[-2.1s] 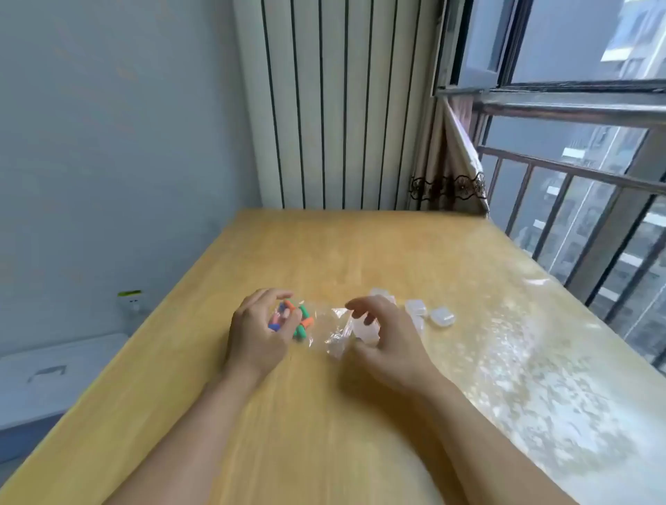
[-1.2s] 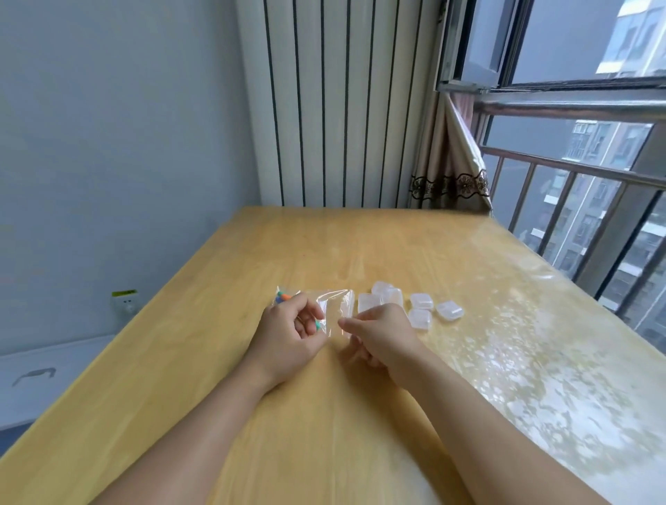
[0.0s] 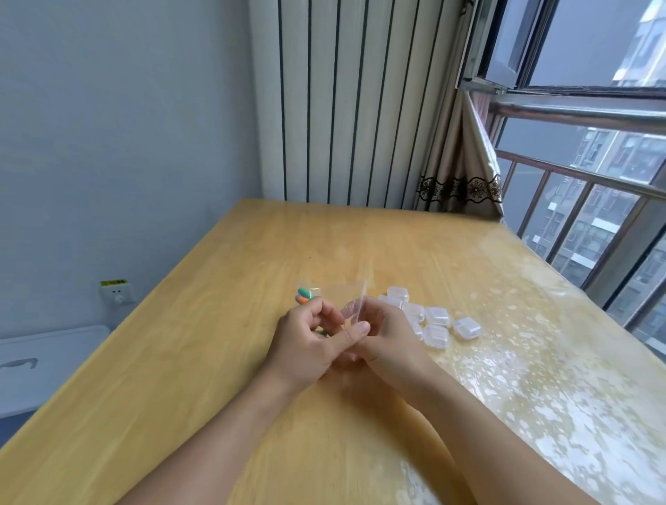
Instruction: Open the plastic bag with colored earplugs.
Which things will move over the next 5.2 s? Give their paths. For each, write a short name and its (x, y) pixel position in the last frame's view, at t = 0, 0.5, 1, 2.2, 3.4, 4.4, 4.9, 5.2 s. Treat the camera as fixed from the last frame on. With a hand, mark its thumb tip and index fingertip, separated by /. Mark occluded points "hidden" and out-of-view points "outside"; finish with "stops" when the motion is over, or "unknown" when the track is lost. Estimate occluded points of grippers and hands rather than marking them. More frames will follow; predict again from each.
clear plastic bag of colored earplugs: (329, 299) (345, 304) (344, 308) (334, 306) (334, 303) (345, 307) stops
left hand: (366, 326)/(341, 329) (344, 303)/(350, 290) (352, 317)/(365, 325) (354, 322)/(361, 328) (361, 324)/(361, 322) (358, 322)/(364, 321) stops
right hand: (343, 346)/(343, 328) (357, 303)/(352, 314) (358, 305)/(358, 317) (354, 316)/(353, 322) (361, 315)/(358, 323) (366, 318)/(359, 321) stops

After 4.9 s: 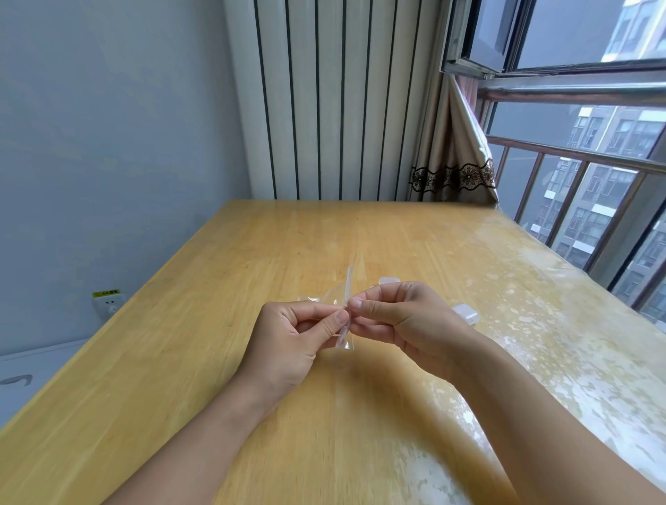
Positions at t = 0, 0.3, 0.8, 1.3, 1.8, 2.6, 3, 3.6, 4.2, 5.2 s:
clear plastic bag of colored earplugs: (332, 297) (330, 296) (321, 302) (317, 304) (321, 309) (322, 327) (318, 325) (316, 332) (323, 333) (318, 321)
left hand: (343, 316)/(353, 313) (341, 314)/(350, 312) (350, 329)/(357, 330) (334, 330)/(345, 339) (297, 302)/(298, 318) (342, 384)/(325, 273) (334, 338)/(276, 291) (290, 290)/(282, 298) (296, 322)/(297, 334) (286, 291)/(283, 298)
right hand: (350, 305)/(348, 313) (353, 310)/(348, 312) (359, 323)/(357, 332) (347, 326)/(348, 337) (363, 315)/(363, 324) (354, 332)/(367, 330) (373, 332)/(369, 312) (378, 343)/(369, 317) (371, 343)/(367, 320) (359, 317)/(380, 331)

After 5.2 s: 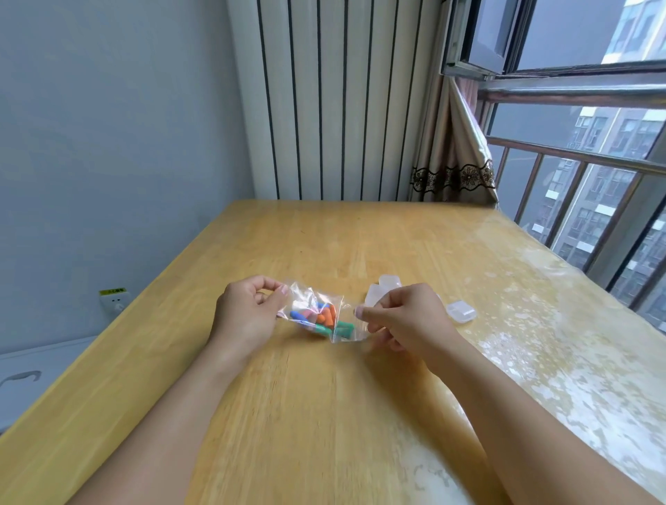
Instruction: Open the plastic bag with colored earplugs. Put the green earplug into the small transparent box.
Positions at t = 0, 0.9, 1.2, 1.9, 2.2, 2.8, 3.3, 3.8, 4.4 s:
clear plastic bag of colored earplugs: (321, 315) (310, 304) (290, 296) stops
small transparent box: hidden (405, 316) (355, 289) (345, 305) (355, 313) (339, 301) (344, 307) (346, 320) (349, 312)
left hand: (289, 288)/(287, 295) (285, 309)/(271, 298) (343, 287)/(317, 261) (342, 299)/(354, 290) (351, 312)/(363, 305) (358, 303)/(360, 299) (358, 313)/(359, 307) (359, 321)/(361, 324) (352, 315)/(366, 318)
right hand: (360, 313)/(380, 326) (401, 323)/(406, 312) (350, 307)/(356, 293) (333, 319)/(351, 298) (342, 332)/(363, 318) (354, 308)/(355, 303) (342, 309)/(339, 292) (351, 325)/(332, 309) (349, 309)/(338, 308)

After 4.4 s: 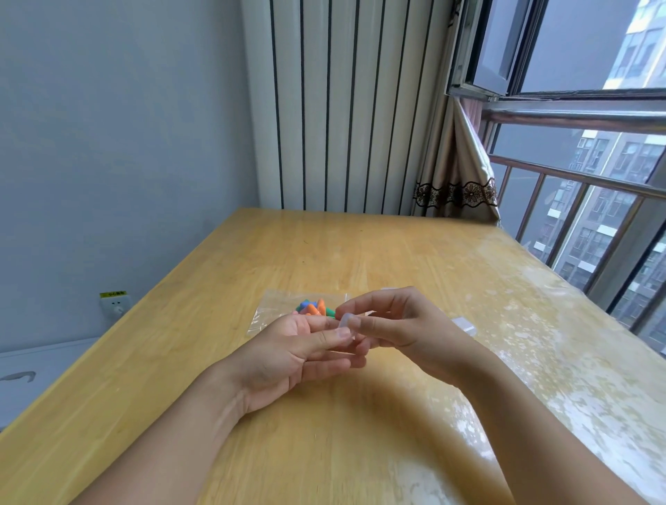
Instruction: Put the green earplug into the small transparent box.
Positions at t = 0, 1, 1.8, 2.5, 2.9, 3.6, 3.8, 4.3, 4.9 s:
clear plastic bag of colored earplugs: (298, 309) (298, 309) (306, 318) (312, 320) (294, 309) stops
small transparent box: (350, 324) (342, 320) (341, 364) (341, 364) (341, 364) (327, 315) (334, 313) (351, 324) (350, 324)
pair of green earplugs: hidden hidden (332, 317) (342, 324) (371, 309) (369, 297) (360, 309) (358, 318) (354, 316)
left hand: (353, 327)/(367, 330) (315, 311)/(341, 317) (310, 333)/(306, 296) (318, 330)/(317, 295) (309, 317)/(310, 304) (332, 324)/(341, 314) (332, 317)/(350, 315) (351, 319)/(368, 316) (353, 325)/(359, 318)
right hand: (349, 322)/(339, 319) (357, 326)/(352, 304) (341, 320)/(339, 317) (342, 335)/(343, 324) (371, 315)/(372, 313) (375, 301)/(364, 296) (366, 308)/(355, 302) (366, 314)/(351, 318) (359, 316)/(361, 310)

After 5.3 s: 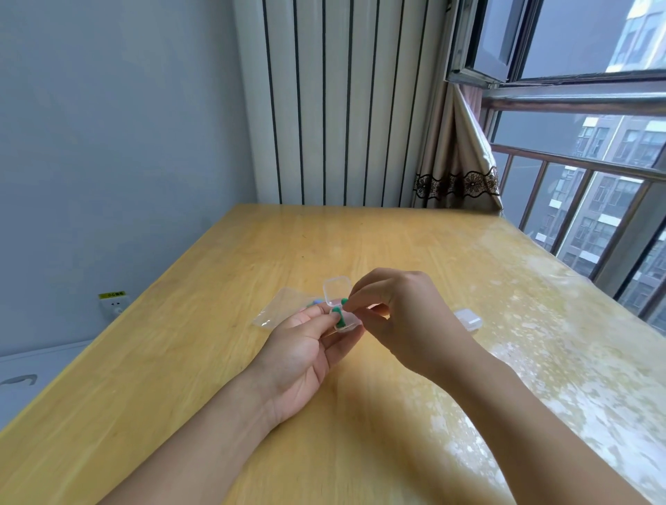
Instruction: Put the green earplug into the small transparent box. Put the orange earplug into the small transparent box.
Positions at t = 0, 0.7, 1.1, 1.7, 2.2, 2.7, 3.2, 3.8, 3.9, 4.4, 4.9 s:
clear plastic bag of colored earplugs: (293, 306) (293, 306) (293, 306) (293, 306) (293, 306) (293, 306) (311, 316) (317, 314) (317, 315) (315, 314) (289, 304)
small transparent box: (342, 310) (348, 322) (340, 319) (344, 310) (348, 294) (347, 285) stops
pair of green earplugs: (340, 312) (345, 327) (342, 323) (344, 310) (347, 294) (346, 285) stops
pair of orange earplugs: hidden hidden hidden hidden hidden hidden (331, 315) (340, 317) (339, 316) (362, 307) (340, 307)
left hand: (342, 317)/(358, 307) (341, 314)/(361, 311) (335, 322)/(359, 308) (339, 307)/(361, 304) (321, 290)/(334, 292) (356, 341)/(330, 305) (349, 340)/(319, 311) (343, 337)/(340, 322) (342, 335)/(340, 315) (301, 313)/(299, 321) (349, 310)/(349, 303)
right hand: (357, 310)/(340, 311) (354, 309)/(351, 307) (360, 317)/(337, 303) (344, 316)/(341, 310) (352, 300)/(354, 296) (352, 287)/(347, 278) (352, 324)/(344, 318) (346, 327)/(346, 323) (344, 328)/(344, 326) (367, 314)/(360, 309) (347, 319)/(342, 309)

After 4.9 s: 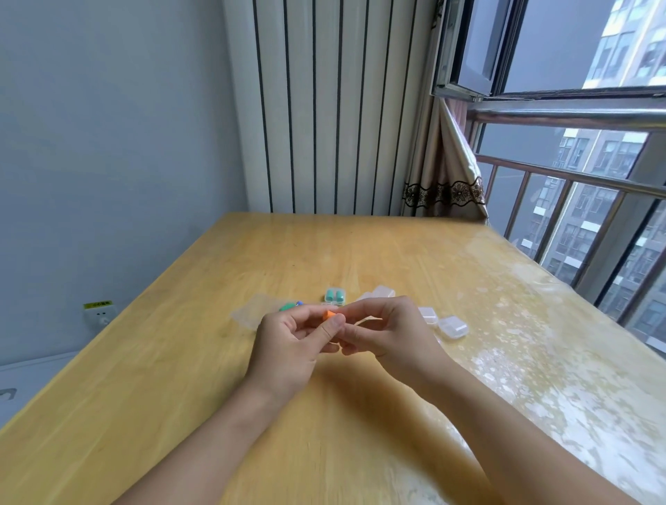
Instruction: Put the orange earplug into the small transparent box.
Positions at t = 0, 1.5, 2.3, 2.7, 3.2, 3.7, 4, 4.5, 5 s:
small transparent box: hidden (355, 320) (356, 347) (359, 355) (365, 340) (373, 348) (373, 348) (373, 348) (372, 362)
pair of orange earplugs: (330, 315) (332, 352) (324, 347) (325, 344) (327, 341) (329, 337) (347, 336) (359, 333) (369, 330)
left hand: (338, 319)/(339, 311) (342, 301)/(368, 335) (360, 338)/(351, 361) (355, 345)/(349, 378) (337, 344)/(345, 367) (308, 289)/(354, 321) (308, 286)/(365, 313) (365, 331)/(352, 302) (392, 380)/(370, 325)
right hand: (336, 328)/(332, 318) (349, 322)/(347, 326) (350, 331)/(355, 354) (352, 341)/(364, 365) (384, 336)/(378, 347) (381, 303)/(382, 294) (333, 348)/(338, 337) (371, 315)/(373, 312) (367, 339)/(361, 327)

